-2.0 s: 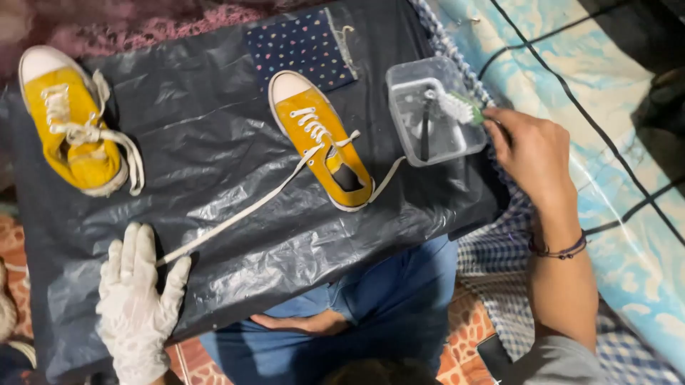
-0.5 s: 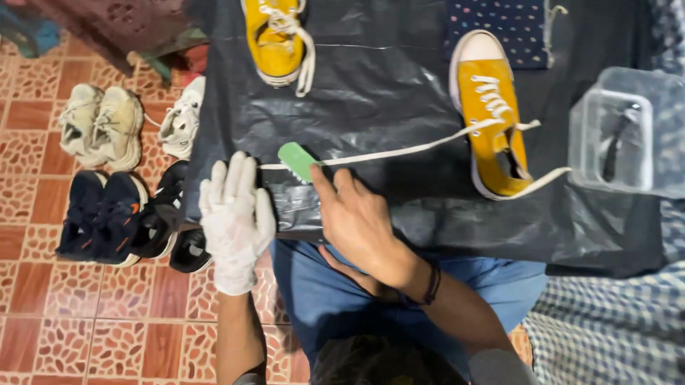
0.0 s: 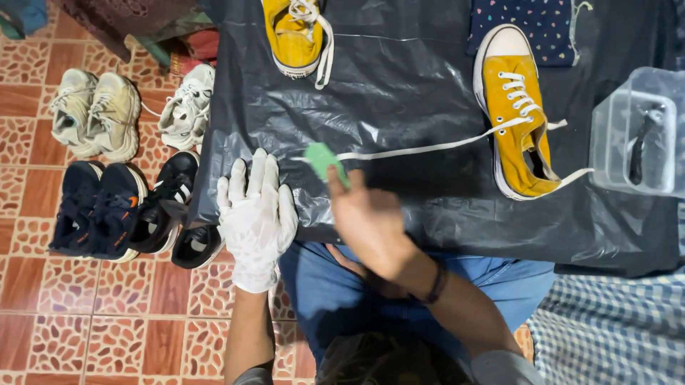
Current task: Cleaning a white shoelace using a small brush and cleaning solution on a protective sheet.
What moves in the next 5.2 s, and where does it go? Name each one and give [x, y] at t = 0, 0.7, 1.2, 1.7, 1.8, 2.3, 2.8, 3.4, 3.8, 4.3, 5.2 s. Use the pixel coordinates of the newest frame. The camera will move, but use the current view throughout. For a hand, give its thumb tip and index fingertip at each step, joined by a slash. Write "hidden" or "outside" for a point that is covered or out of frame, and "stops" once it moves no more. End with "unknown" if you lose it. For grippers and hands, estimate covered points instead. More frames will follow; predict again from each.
small green scrub brush: [325, 164] [326, 167] [342, 172] [363, 158] [324, 165] [311, 182] [315, 175] [352, 162] [364, 161] [351, 151] [397, 147]
white shoelace: [401, 152] [407, 160] [411, 157] [414, 156] [409, 133] [414, 147] [412, 165] [413, 159] [412, 156] [411, 132] [416, 141]
left hand: [286, 188]/[273, 155] [313, 198]/[289, 160] stops
right hand: [346, 198]/[333, 169] [348, 199]/[341, 173] [360, 209]/[352, 178] [378, 194]/[376, 163] [344, 231]/[338, 177] [334, 220]/[319, 189] [333, 215]/[322, 182] [369, 200]/[365, 168] [381, 192]/[376, 168] [367, 200]/[365, 163] [402, 188]/[403, 160]

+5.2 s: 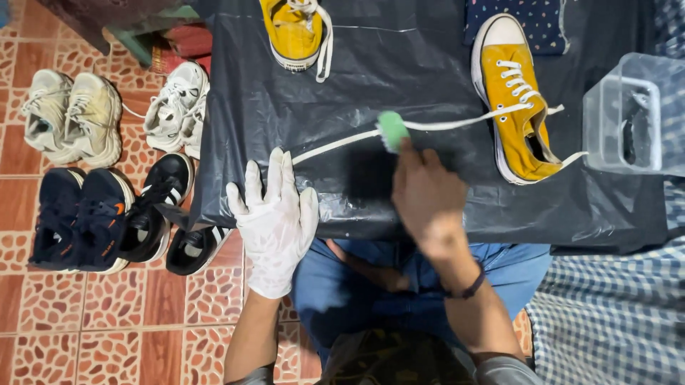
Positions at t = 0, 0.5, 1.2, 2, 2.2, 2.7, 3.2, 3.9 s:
small green scrub brush: [393, 133] [415, 131] [338, 146] [397, 130] [436, 121] [418, 125] [380, 137] [405, 130]
right hand: [400, 173]/[398, 145] [413, 166]/[418, 138] [361, 192]/[357, 166] [405, 175]/[403, 148] [433, 162]/[436, 142] [420, 158]/[426, 152] [393, 176]/[392, 166] [411, 171]/[412, 162]

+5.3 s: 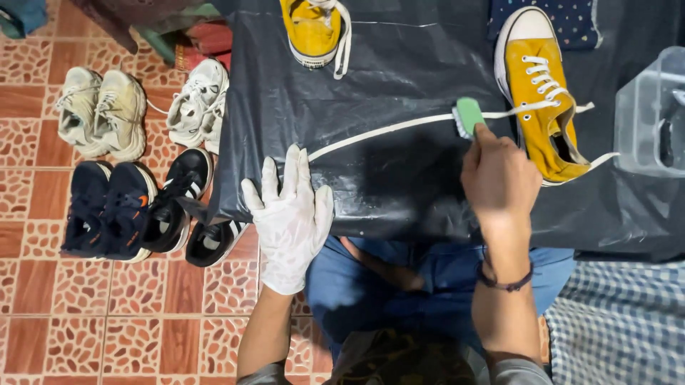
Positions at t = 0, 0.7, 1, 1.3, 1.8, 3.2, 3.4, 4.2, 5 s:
small green scrub brush: [468, 118] [408, 123] [327, 149] [339, 146] [328, 153] [400, 117] [389, 123] [333, 155] [417, 113]
white shoelace: [426, 120] [429, 118] [428, 120] [428, 120] [434, 114] [428, 109] [428, 113] [427, 110] [434, 106]
right hand: [461, 157]/[466, 139] [420, 166]/[423, 139] [356, 174]/[344, 150] [371, 165]/[354, 149] [362, 174]/[357, 156] [407, 140]/[412, 140] [408, 155]/[407, 134] [360, 190]/[345, 168] [418, 158]/[419, 130]

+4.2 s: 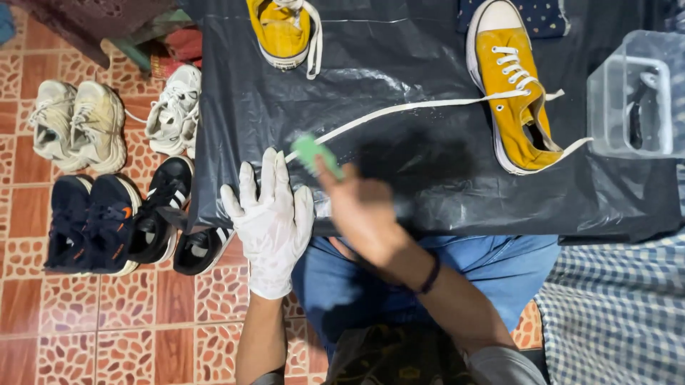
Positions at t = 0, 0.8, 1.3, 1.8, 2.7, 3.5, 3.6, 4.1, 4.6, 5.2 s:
small green scrub brush: [315, 156] [395, 111] [402, 110] [359, 130] [411, 89] [396, 83] [398, 83] [401, 84] [400, 82] [398, 92]
white shoelace: [404, 107] [410, 103] [389, 107] [405, 105] [395, 106] [382, 102] [383, 103] [386, 103] [388, 103] [385, 112]
left hand: [305, 189]/[281, 153] [303, 189]/[281, 150] [303, 189]/[280, 150] [301, 191]/[281, 152] [308, 184]/[280, 150] [265, 163]/[253, 161] [262, 167]/[252, 161] [263, 168]/[255, 162] [270, 161]/[256, 162] [273, 149]/[262, 150]
right hand: [343, 189]/[327, 168] [399, 155]/[399, 128] [402, 150]/[409, 135] [368, 172]/[368, 146] [427, 117]/[427, 86] [427, 105]/[429, 98] [426, 105]/[429, 97] [425, 101]/[429, 96] [427, 103]/[427, 90] [428, 108]/[429, 97]

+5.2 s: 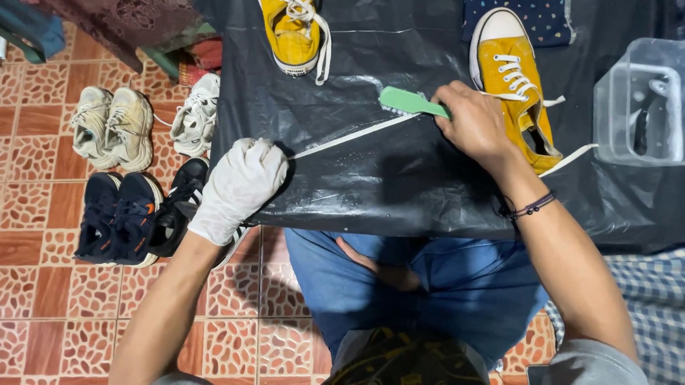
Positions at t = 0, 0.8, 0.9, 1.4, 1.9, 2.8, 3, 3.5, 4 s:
small green scrub brush: [409, 103] [327, 147] [311, 155] [313, 163] [330, 155] [314, 157] [340, 153] [359, 139] [328, 150]
white shoelace: [394, 121] [412, 121] [412, 120] [411, 122] [410, 122] [420, 146] [420, 146] [416, 129] [415, 145]
left hand: [286, 153]/[275, 154] [313, 184]/[291, 146] [312, 185]/[294, 153] stops
right hand: [438, 118]/[440, 107] [346, 173]/[335, 144] [331, 184]/[322, 155] [331, 187]/[321, 162] [346, 185]/[339, 159] [342, 185]/[336, 159] [358, 185]/[347, 158] [373, 172]/[366, 150] [341, 183]/[336, 154]

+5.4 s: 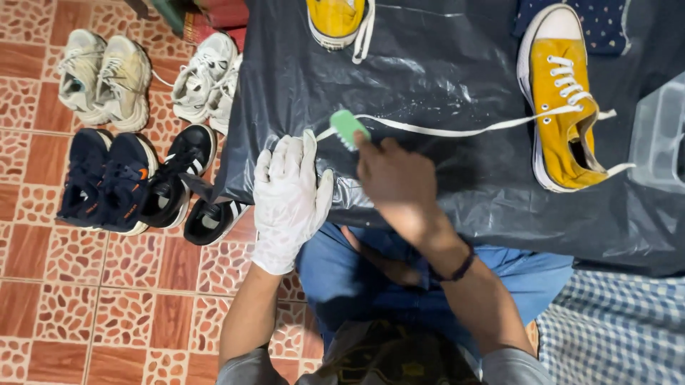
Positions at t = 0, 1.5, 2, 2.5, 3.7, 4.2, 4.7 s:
small green scrub brush: [349, 129] [338, 138] [342, 132] [429, 95] [482, 85] [370, 126] [440, 95]
white shoelace: [441, 133] [443, 127] [445, 127] [449, 90] [468, 89] [471, 99] [469, 100]
left hand: [331, 169]/[311, 132] [331, 171]/[312, 132] [331, 170]/[312, 131] [332, 168]/[313, 129] [382, 169]/[356, 123] stops
right hand: [365, 160]/[360, 142] [357, 170]/[347, 140] [362, 168]/[356, 136] [440, 118]/[436, 97] [486, 113]/[491, 90] [380, 164]/[372, 132] [438, 140]/[442, 108]

